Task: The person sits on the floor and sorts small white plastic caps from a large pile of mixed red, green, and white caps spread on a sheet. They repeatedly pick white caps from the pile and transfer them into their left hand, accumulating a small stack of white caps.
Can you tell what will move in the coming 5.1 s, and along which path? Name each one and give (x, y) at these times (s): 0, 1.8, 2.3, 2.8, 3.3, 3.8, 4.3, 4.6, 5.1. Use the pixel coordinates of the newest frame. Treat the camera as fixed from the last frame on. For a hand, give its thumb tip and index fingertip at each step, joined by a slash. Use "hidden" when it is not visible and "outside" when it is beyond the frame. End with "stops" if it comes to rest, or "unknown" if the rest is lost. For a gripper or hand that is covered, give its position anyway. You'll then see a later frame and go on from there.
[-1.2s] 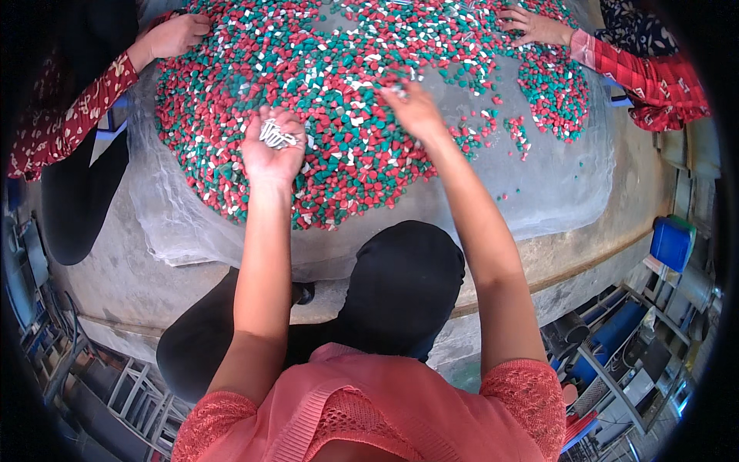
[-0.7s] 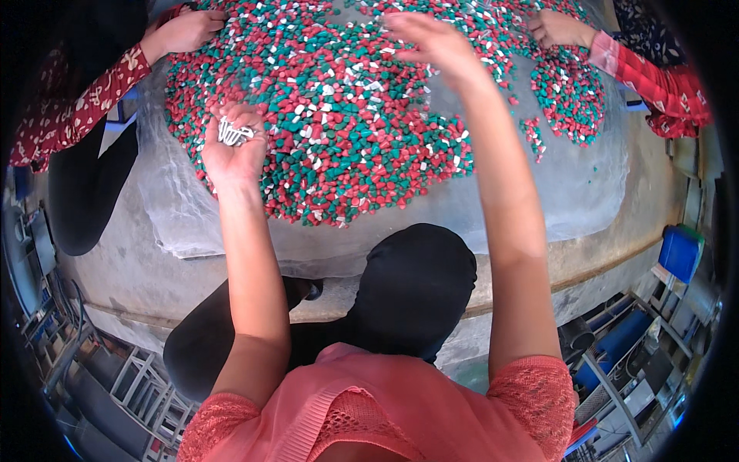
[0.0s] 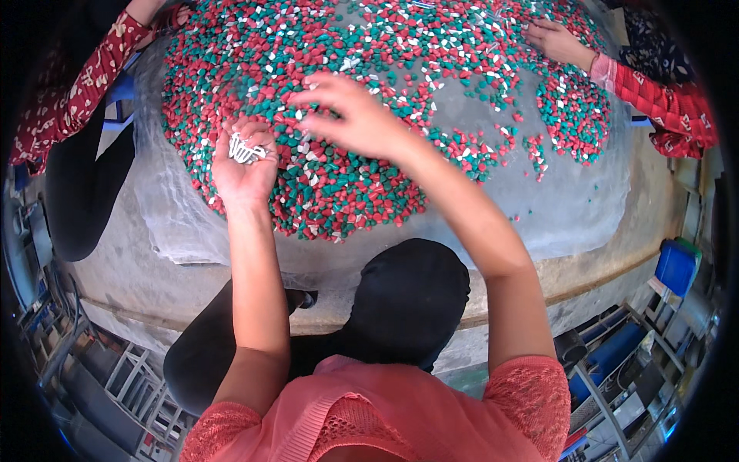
bunch of white plastic pieces: (245, 150) (272, 152) (273, 154) (282, 150) (287, 149) (296, 142) (381, 157) (379, 148) (338, 160)
small white plastic stick: hidden (361, 59) (362, 57) (449, 94) (434, 142) hidden hidden hidden hidden
left hand: (225, 127)/(224, 127) (252, 126)/(254, 126) (253, 129)/(254, 129) (264, 123)/(266, 124) (265, 124)/(272, 122) (278, 116)/(283, 114) (370, 123)/(400, 121) (361, 113)/(379, 120) (318, 132)/(331, 135)
right hand: (314, 115)/(309, 88) (416, 67)/(429, 67) (362, 59)/(364, 52) (439, 105)/(431, 96) (424, 155)/(419, 149) (404, 198)/(393, 188) (402, 172)/(392, 145) (483, 52)/(485, 45) (444, 91)/(437, 78)

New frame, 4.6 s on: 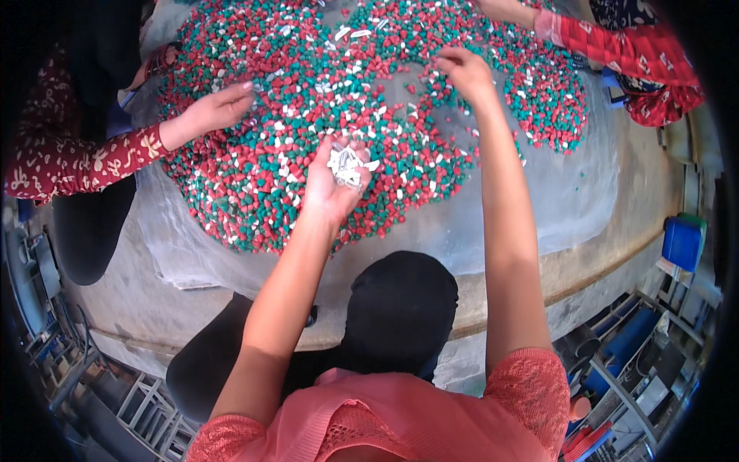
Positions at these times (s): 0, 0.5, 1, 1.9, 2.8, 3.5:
bunch of white plastic pieces: (348, 166) (312, 182) (318, 180) (312, 181) (311, 180) (306, 176)
small white plastic stick: hidden hidden hidden (413, 101) hidden (393, 110)
left hand: (328, 137)/(344, 140) (292, 159)/(302, 160) (301, 151)/(310, 155) (295, 155)/(303, 158) (293, 156)/(303, 158) (285, 153)/(296, 154)
right hand: (436, 59)/(439, 52) (404, 103)/(396, 93) (413, 95)/(424, 90) (428, 96)/(429, 92) (402, 100)/(415, 95) (395, 106)/(390, 108)

